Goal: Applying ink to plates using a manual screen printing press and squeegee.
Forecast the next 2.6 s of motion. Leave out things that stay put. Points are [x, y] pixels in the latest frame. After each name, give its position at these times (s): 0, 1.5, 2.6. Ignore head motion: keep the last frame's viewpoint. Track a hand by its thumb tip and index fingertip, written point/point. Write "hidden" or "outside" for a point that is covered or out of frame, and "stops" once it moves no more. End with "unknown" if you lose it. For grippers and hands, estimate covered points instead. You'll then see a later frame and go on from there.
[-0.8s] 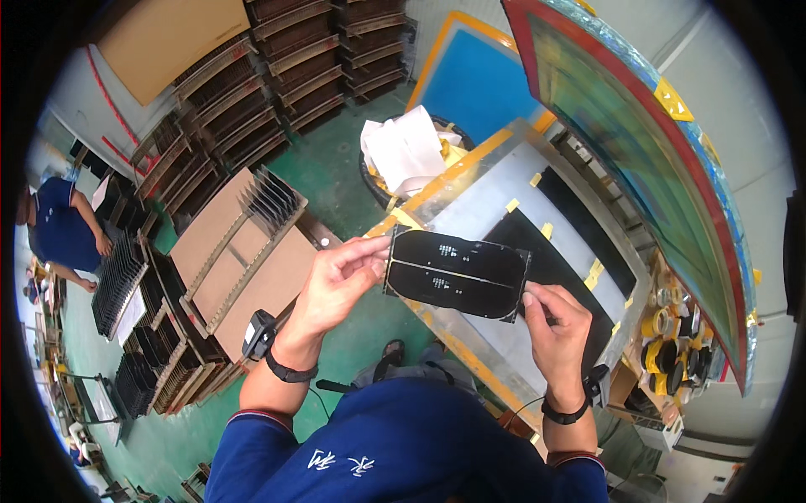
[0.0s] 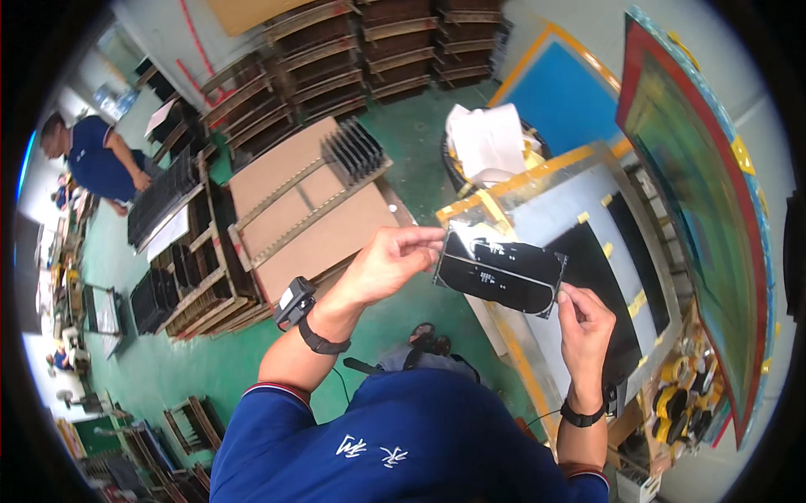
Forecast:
black printed rectangular plate: [499, 273] [318, 183] [333, 164]
left hand: [432, 253]/[442, 236] [295, 190]/[302, 166] [292, 192]/[299, 184]
right hand: [563, 297]/[563, 284] [341, 240]/[356, 215] [352, 272]/[358, 261]

